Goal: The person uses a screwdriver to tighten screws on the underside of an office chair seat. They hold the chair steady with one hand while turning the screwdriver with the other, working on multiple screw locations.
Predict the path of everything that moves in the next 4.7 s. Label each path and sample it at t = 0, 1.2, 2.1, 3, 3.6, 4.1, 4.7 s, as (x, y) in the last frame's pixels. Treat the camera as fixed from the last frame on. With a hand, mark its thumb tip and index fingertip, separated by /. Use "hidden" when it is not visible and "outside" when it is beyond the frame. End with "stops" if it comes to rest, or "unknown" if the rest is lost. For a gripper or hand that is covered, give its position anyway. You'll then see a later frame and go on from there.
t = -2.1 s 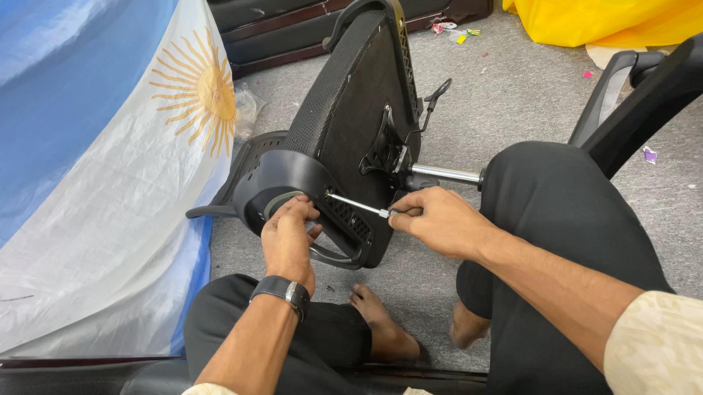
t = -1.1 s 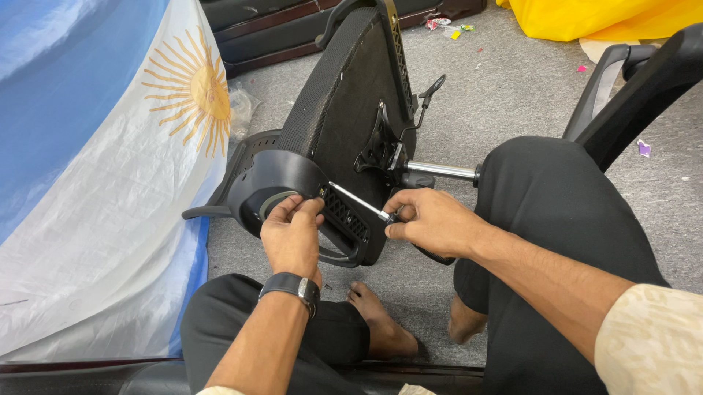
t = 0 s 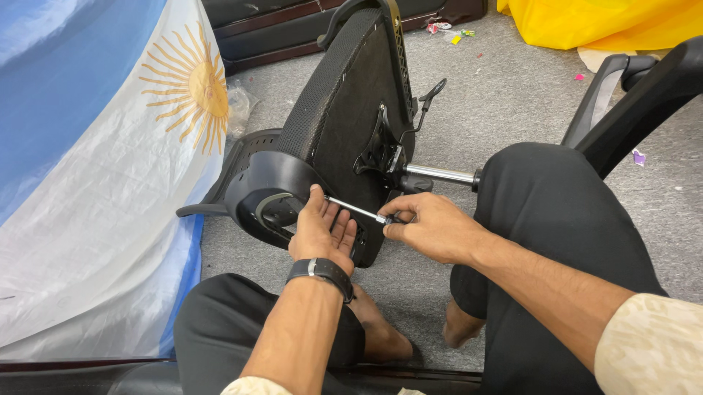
black-handled screwdriver: (384, 219) (398, 211) (606, 211) outside outside outside (560, 319)
small metal screw: (325, 197) (365, 196) (551, 160) hidden hidden hidden hidden
left hand: (315, 188)/(330, 200) (365, 205)/(360, 202) (541, 187)/(547, 149) outside outside outside (472, 166)/(484, 166)
right hand: (388, 234)/(385, 219) (368, 194)/(368, 214) (560, 177)/(550, 187) outside outside outside (507, 294)/(506, 304)

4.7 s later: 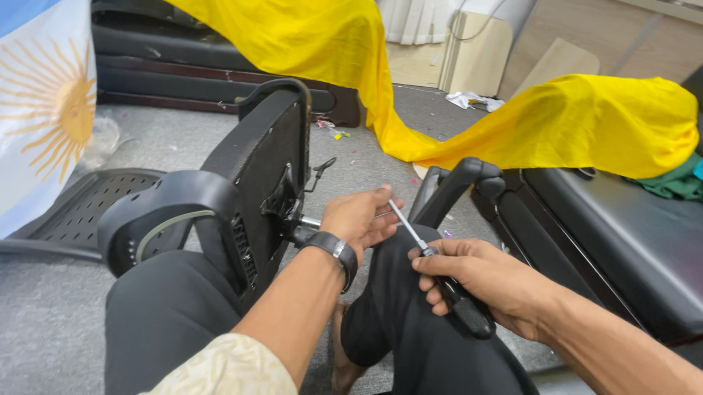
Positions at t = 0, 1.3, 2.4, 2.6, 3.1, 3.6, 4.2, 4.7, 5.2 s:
black-handled screwdriver: (439, 270) (334, 235) (312, 228) (315, 237) (318, 255) (308, 260) (312, 259) (307, 259) (312, 250)
left hand: (387, 190)/(391, 194) (304, 216)/(293, 216) (262, 227)/(219, 223) (255, 224)/(212, 220) (257, 221)/(209, 212) (270, 235)/(219, 228) (261, 238)/(210, 225) (260, 241)/(209, 224) (267, 247)/(231, 255)
right hand: (414, 257)/(410, 268) (329, 230)/(328, 250) (312, 228)/(310, 237) (316, 237)/(315, 246) (323, 252)/(323, 270) (315, 260)/(316, 271) (317, 258)/(315, 268) (314, 258)/(313, 265) (315, 259)/(318, 252)

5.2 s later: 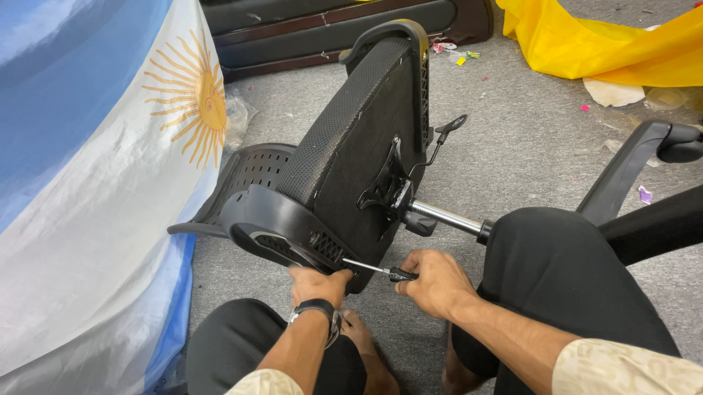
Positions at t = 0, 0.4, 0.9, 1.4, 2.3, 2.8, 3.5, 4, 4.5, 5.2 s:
black-handled screwdriver: (395, 274) (393, 280) (393, 287) (396, 282) (401, 277) (391, 284) (388, 296) (389, 290) (396, 280) (391, 296)
left hand: (347, 268)/(314, 274) (359, 257)/(363, 265) (352, 266)/(345, 274) (326, 268)/(273, 234) (341, 254)/(272, 232) (372, 261)/(374, 278) (363, 268)/(371, 270) (359, 269)/(364, 271) (368, 262)/(369, 275) (363, 273)/(370, 269)
right hand: (397, 289)/(404, 273) (398, 286)/(407, 277) (404, 311)/(411, 294) (403, 286)/(408, 299) (401, 292)/(404, 273) (388, 304)/(394, 284) (391, 317)/(404, 314) (409, 286)/(418, 304) (404, 303)/(410, 286) (406, 312)/(414, 312)

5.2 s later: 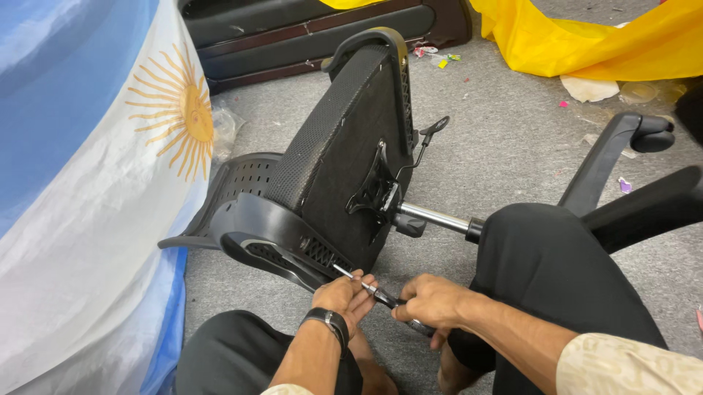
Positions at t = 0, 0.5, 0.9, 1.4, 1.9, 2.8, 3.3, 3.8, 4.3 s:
black-handled screwdriver: (384, 297) (386, 284) (386, 288) (390, 282) (389, 276) (383, 274) (378, 280) (379, 284) (378, 275)
left hand: (356, 276)/(363, 272) (363, 267)/(366, 276) (357, 273)/(362, 266) (358, 265)/(362, 266) (365, 265)/(365, 274) (369, 262)/(370, 270) (360, 260)/(361, 266) (362, 259)/(361, 268) (354, 255)/(359, 258)
right hand: (400, 312)/(408, 312) (400, 312)/(411, 287) (401, 312)/(404, 298) (401, 296)/(410, 283) (396, 300)/(404, 278) (403, 304)/(412, 277) (389, 285)/(391, 285) (388, 325)/(397, 293) (389, 292)/(400, 278)

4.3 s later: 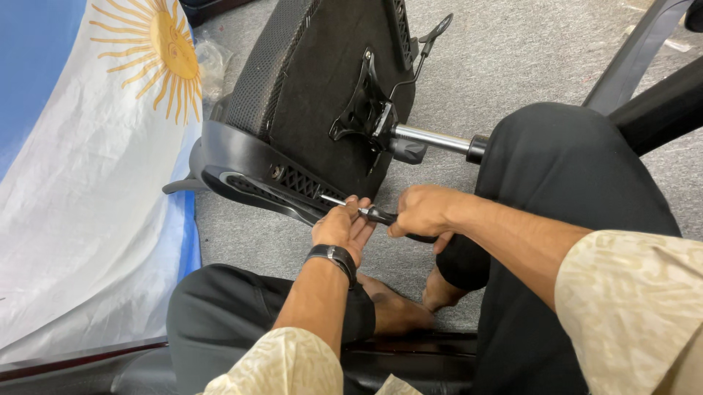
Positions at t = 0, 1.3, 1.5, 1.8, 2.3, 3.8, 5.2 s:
black-handled screwdriver: (379, 215) (381, 212) (384, 214) (386, 208) (382, 202) stops
left hand: (352, 196)/(359, 199) (350, 195)/(353, 195) (346, 197)/(342, 199) (298, 195)/(305, 203) (279, 189)/(301, 192) (321, 207)/(289, 187) (328, 207)/(297, 181)
right hand: (389, 231)/(403, 218) (393, 218)/(398, 220) (397, 230)/(401, 218) (394, 223)/(397, 207) (385, 203)/(389, 200) (386, 201)/(387, 202) (385, 201)/(383, 202)

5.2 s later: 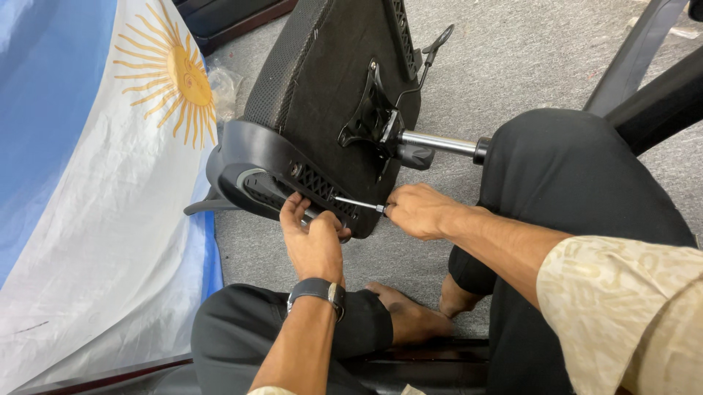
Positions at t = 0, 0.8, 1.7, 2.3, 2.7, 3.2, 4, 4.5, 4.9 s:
left hand: (332, 217)/(301, 194) (340, 218)/(301, 200) (348, 223)/(300, 204) stops
right hand: (389, 208)/(387, 209) (381, 209)/(391, 204) (372, 207)/(379, 206) (379, 223)/(387, 221) (387, 204)/(391, 219) (389, 191)/(391, 229) (389, 209)/(388, 224) (384, 203)/(390, 223) (394, 193)/(402, 228)

